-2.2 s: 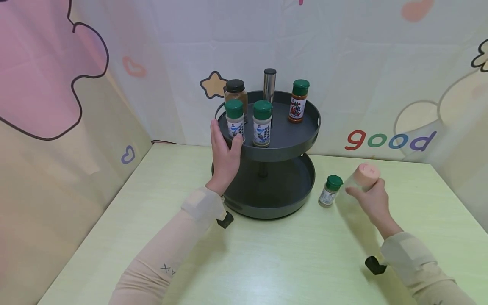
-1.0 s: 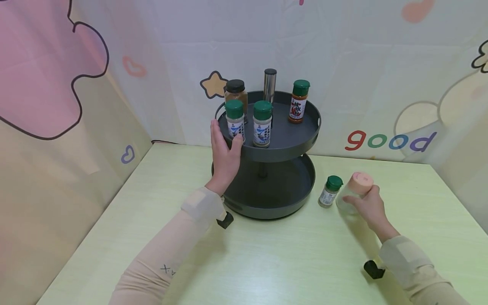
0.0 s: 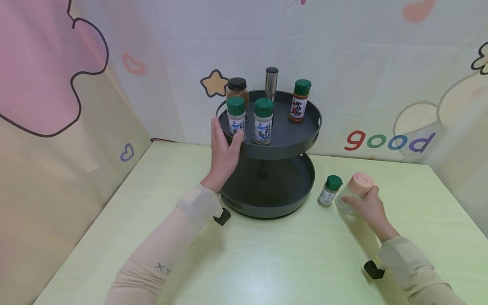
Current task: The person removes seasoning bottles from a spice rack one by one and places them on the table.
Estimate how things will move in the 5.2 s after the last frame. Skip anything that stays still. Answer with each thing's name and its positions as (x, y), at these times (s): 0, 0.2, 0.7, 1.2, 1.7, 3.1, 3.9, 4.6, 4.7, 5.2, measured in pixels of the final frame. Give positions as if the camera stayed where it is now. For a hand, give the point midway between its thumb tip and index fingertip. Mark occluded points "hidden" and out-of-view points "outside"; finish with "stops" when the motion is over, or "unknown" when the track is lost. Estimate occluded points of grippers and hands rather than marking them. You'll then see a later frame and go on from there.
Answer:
red spice bottle with green cap: (300, 100) (300, 100) (300, 100) (300, 100) (302, 103) (305, 110) (304, 112) (303, 117) (302, 117) (299, 119)
left hand: (231, 125) (231, 127) (241, 145) (258, 159) (252, 153) (250, 155) (250, 153) (239, 144) (238, 143) (234, 138)

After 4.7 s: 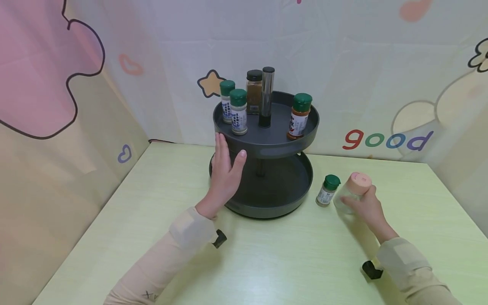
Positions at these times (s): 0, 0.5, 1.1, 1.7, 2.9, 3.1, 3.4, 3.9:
left hand: (235, 143) (230, 138) (227, 134) (225, 128) unknown
right hand: (346, 188) (346, 188) (346, 188) (346, 188) (353, 182) (353, 180) (353, 179) (355, 174)

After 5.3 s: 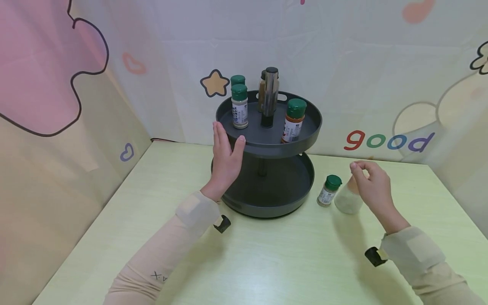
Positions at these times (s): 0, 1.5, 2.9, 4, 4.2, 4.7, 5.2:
right hand: (348, 166) (335, 146) (319, 128) (302, 124) (298, 124) (292, 125) (291, 127)

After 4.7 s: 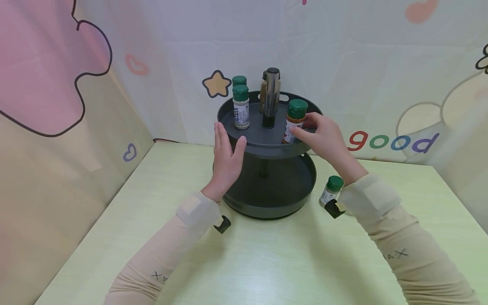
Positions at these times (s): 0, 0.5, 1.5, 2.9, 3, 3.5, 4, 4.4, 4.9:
red spice bottle with green cap: (294, 122) (295, 121) (296, 119) (315, 112) (316, 113) (324, 122) (330, 130) (331, 136) (333, 146)
right hand: (293, 126) (293, 128) (295, 125) (309, 116) (310, 117) (317, 125) (323, 132) (324, 135) (326, 145)

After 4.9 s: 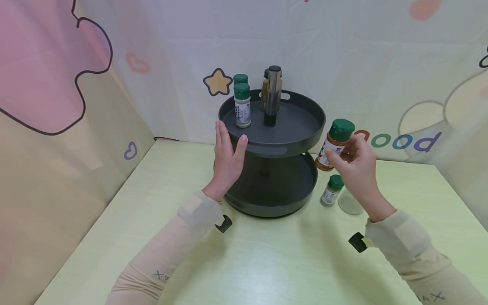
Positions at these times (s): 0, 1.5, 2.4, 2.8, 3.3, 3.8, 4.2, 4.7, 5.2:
red spice bottle with green cap: (335, 145) (350, 163) (361, 172) (365, 176) (369, 181) (371, 187) (375, 191) (379, 196) (382, 199)
right hand: (328, 144) (342, 158) (352, 167) (356, 172) (360, 176) (361, 182) (365, 185) (369, 190) (372, 193)

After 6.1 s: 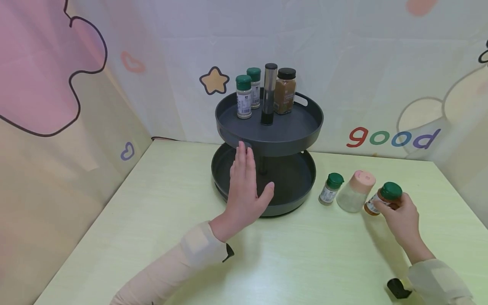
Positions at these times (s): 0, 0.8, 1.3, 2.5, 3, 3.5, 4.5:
left hand: (260, 164) (264, 164) (255, 158) (235, 145) (247, 161) (253, 161) (237, 145)

